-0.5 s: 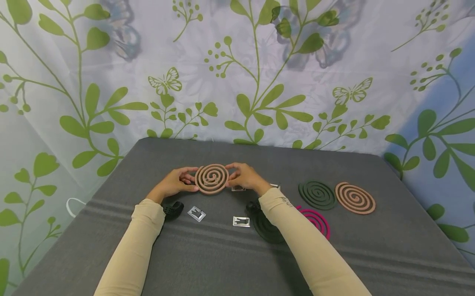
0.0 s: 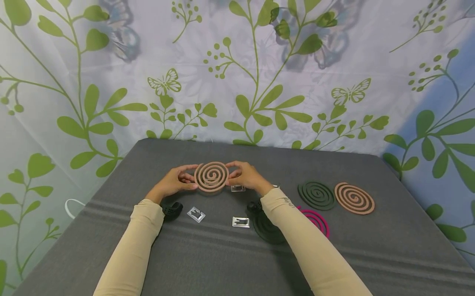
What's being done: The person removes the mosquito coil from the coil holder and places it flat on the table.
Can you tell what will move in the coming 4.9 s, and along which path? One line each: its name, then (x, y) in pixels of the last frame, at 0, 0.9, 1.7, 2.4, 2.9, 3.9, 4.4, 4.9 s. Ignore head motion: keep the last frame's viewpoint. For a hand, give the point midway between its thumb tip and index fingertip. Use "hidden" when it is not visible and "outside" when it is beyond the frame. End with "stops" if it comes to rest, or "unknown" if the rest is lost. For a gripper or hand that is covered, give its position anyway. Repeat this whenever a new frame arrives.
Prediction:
tan spiral mosquito coil: (212, 177) (213, 168) (222, 165) (236, 169) (247, 175) (271, 187) (283, 196) (295, 200)
left hand: (200, 177) (201, 167) (211, 164) (225, 168) (236, 172) (259, 185) (273, 192) (284, 197)
right hand: (229, 175) (231, 167) (242, 166) (255, 171) (265, 176) (290, 186) (302, 193) (314, 198)

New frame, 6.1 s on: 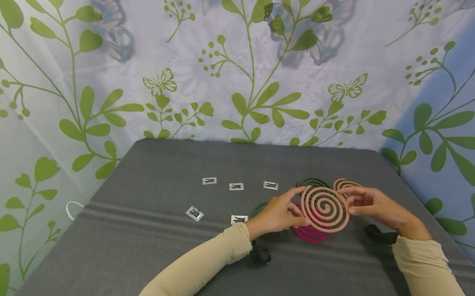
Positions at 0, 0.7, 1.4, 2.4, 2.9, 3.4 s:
tan spiral mosquito coil: (325, 209) (341, 216) (353, 220) (353, 225) stops
left hand: (312, 205) (329, 212) (340, 217) (342, 222) (340, 223) (339, 224)
right hand: (347, 202) (362, 209) (374, 213) (375, 215) unknown

